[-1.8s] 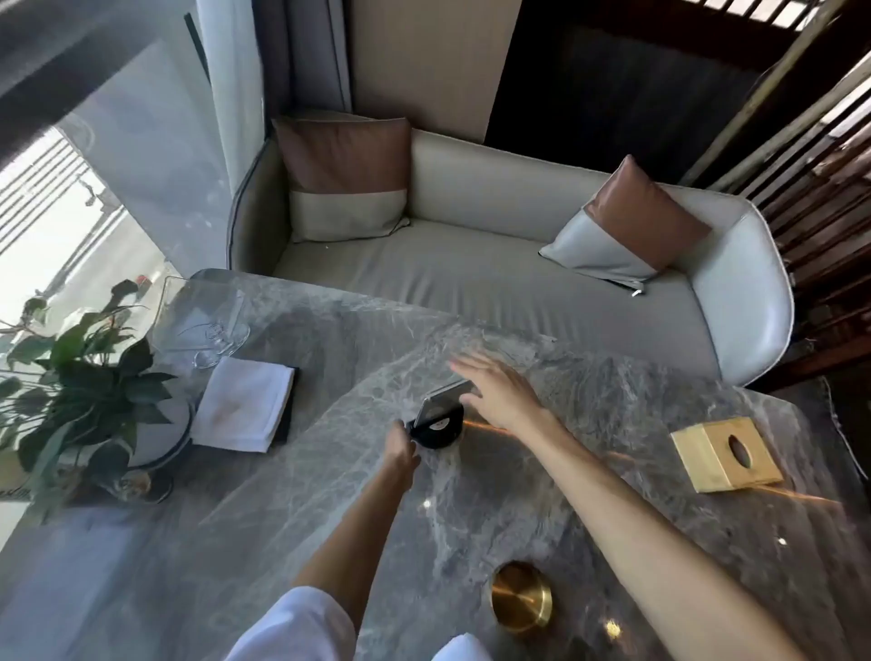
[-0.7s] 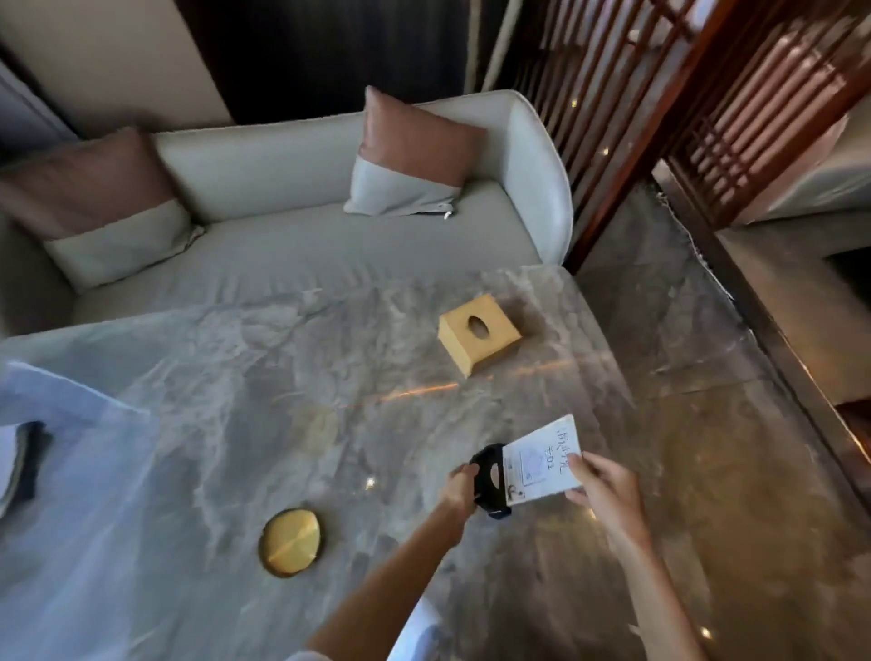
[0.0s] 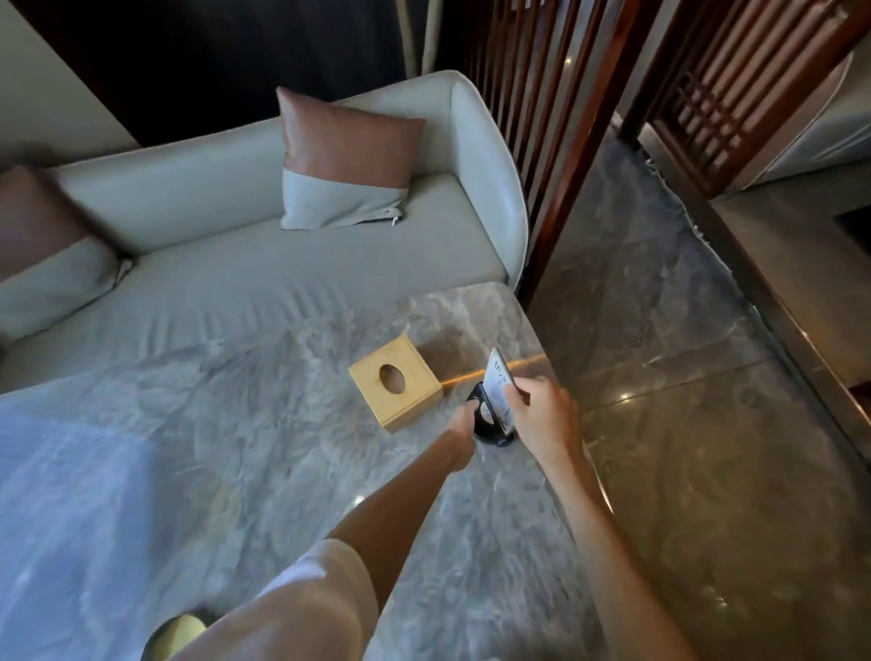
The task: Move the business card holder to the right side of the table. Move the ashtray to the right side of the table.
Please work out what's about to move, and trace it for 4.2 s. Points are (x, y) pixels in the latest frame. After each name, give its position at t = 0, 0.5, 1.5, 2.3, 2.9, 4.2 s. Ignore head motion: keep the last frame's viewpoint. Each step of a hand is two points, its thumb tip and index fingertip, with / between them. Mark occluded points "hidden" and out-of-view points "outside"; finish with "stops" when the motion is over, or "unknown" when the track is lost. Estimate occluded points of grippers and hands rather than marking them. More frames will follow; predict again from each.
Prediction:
round gold ashtray: (174, 638) (174, 638) (174, 638) outside (490, 566) outside
left hand: (480, 405)/(492, 409) (460, 424)/(456, 408) outside outside (473, 586)/(474, 549) outside
right hand: (513, 385)/(522, 406) (500, 410)/(526, 383) outside outside/(206, 647) (500, 596)/(497, 564) outside

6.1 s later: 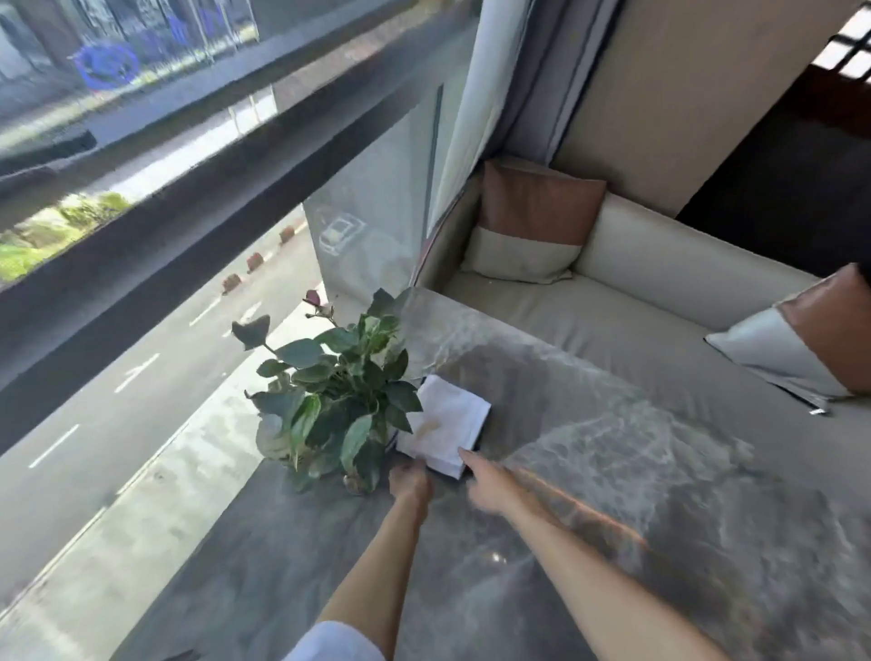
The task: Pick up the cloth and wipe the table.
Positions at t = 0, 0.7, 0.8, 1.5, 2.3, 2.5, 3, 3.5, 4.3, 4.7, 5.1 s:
white folded cloth: (444, 424) (444, 422) (445, 422) (449, 420) (610, 573) outside outside (746, 527) (727, 558) (767, 599) (699, 570)
left hand: (420, 459)/(422, 468) (425, 450)/(418, 449) (429, 451)/(424, 448) (436, 445)/(432, 450) (598, 637)/(608, 655) outside (607, 656)/(588, 613) (570, 585)/(554, 534) stops
right hand: (472, 478)/(463, 446) (462, 480)/(451, 446) (465, 483)/(454, 451) (458, 455)/(454, 439) (649, 579)/(601, 558) outside/(674, 637) outside (747, 535)/(732, 532) (693, 557)/(705, 521) (752, 598)/(753, 576) (676, 568)/(681, 540)

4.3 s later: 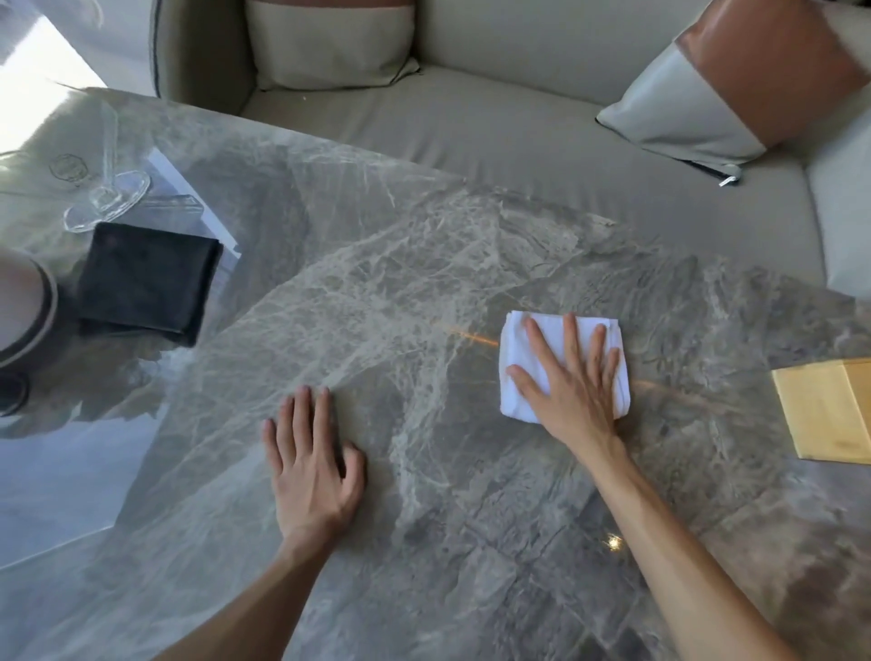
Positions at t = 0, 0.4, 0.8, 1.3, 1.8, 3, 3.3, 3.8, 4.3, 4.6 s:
white folded cloth: (563, 365) (609, 401) (525, 388) (502, 467) (564, 529) (593, 570) (525, 354) (470, 405) (521, 538) (591, 378)
right hand: (515, 375)/(533, 327) (585, 404)/(595, 379) (491, 394)/(501, 358) (463, 474)/(473, 430) (528, 535)/(538, 487) (556, 564)/(583, 522) (510, 370)/(501, 329) (439, 426)/(429, 380) (482, 542)/(487, 496) (578, 394)/(568, 354)

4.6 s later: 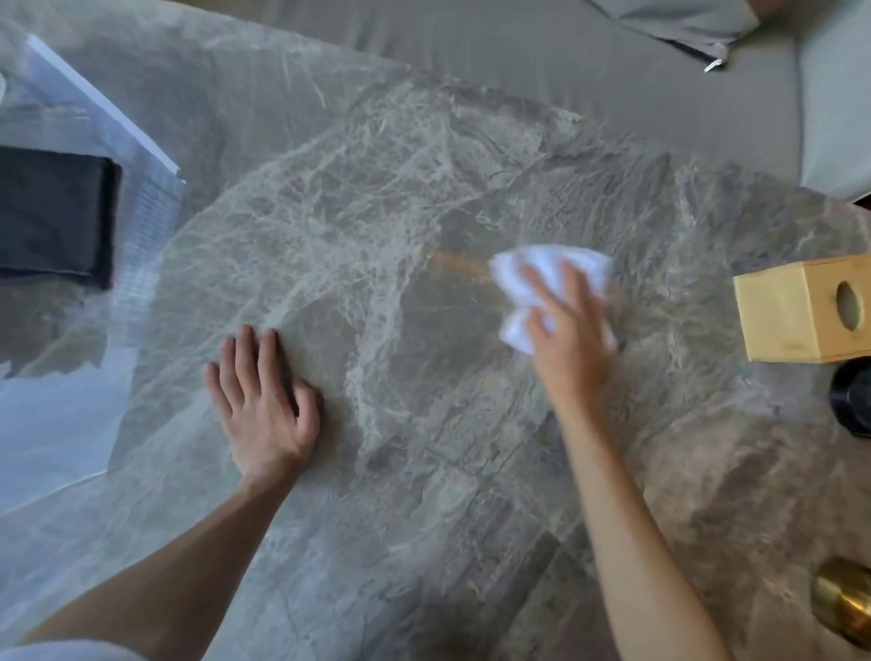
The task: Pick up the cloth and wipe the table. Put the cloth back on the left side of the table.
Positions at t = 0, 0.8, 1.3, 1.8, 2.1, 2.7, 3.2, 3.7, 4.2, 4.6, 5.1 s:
white folded cloth: (553, 297) (553, 274) (390, 349) (392, 467) (702, 532) outside outside outside outside outside outside
left hand: (295, 384)/(261, 334) (297, 384)/(263, 336) (299, 387)/(264, 336) (297, 389)/(264, 335) (299, 389)/(267, 338) (229, 525)/(196, 431) outside outside outside outside outside
right hand: (540, 315)/(529, 273) (545, 291)/(548, 258) (392, 381)/(362, 355) (398, 481)/(376, 443) (697, 532)/(720, 501) (580, 651)/(622, 623) outside outside outside outside outside

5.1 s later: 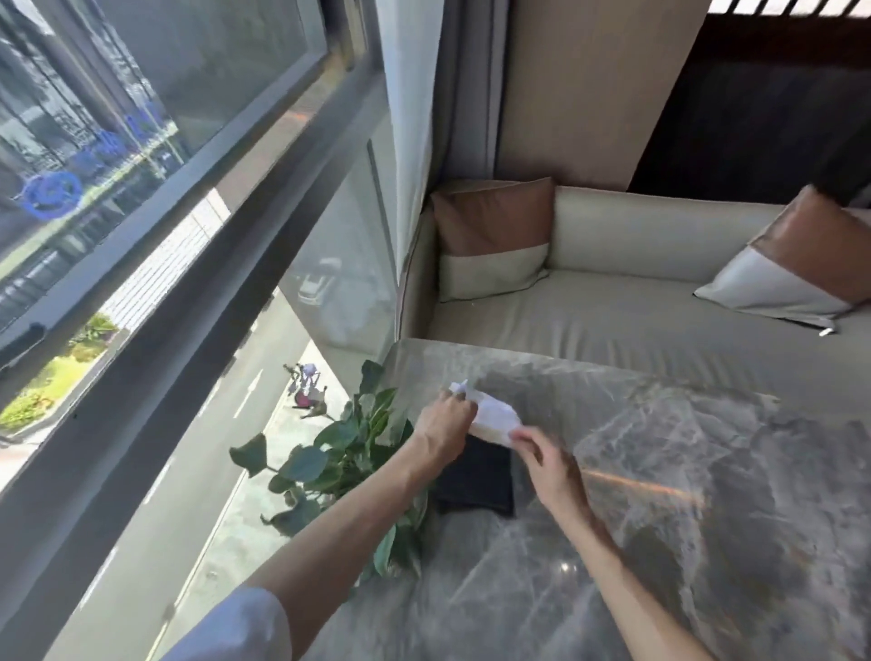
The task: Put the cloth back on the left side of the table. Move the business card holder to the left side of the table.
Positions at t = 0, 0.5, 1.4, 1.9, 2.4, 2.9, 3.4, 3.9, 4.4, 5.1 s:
white folded cloth: (486, 414) (472, 468) stops
left hand: (451, 422)/(462, 413) (455, 505)/(459, 485) outside/(559, 648) outside outside outside outside outside outside outside
right hand: (515, 446)/(513, 441) (508, 519)/(501, 497) outside outside outside outside outside outside outside outside

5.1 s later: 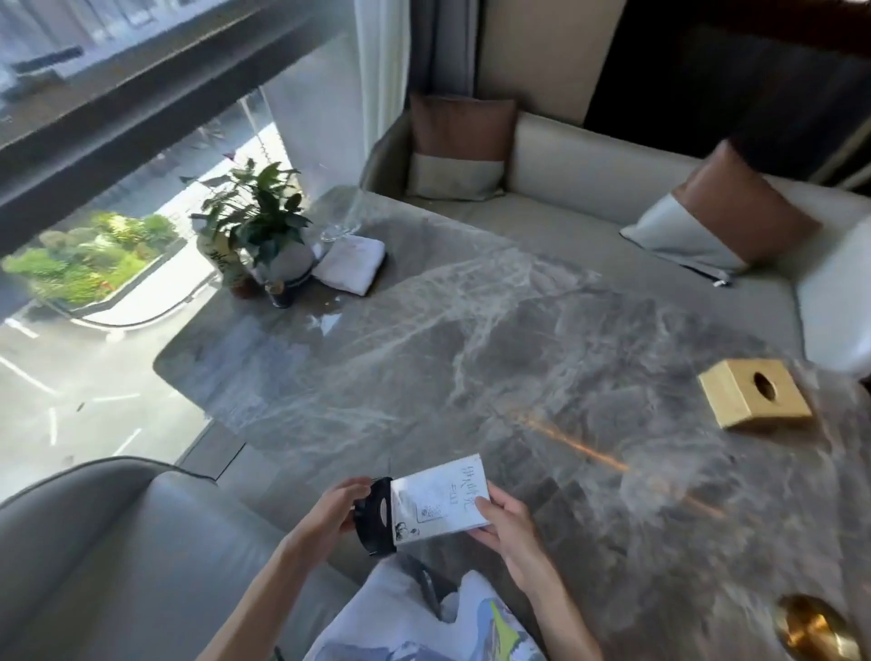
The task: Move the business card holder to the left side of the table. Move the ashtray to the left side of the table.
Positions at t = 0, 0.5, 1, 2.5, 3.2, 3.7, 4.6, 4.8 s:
card holder with black base: (423, 504) (374, 410) (236, 296) (231, 297) (217, 278) (219, 286) hidden hidden
left hand: (367, 495)/(382, 485) (319, 412)/(328, 406) (231, 305)/(236, 305) (233, 314)/(240, 313) (224, 331)/(224, 323) (333, 371)/(340, 359) (556, 527)/(563, 513) (653, 572)/(652, 561)
right hand: (479, 507)/(470, 484) (404, 392)/(403, 385) (220, 252)/(202, 263) (243, 327)/(258, 323) (283, 317)/(278, 319) (428, 399)/(430, 389) outside outside

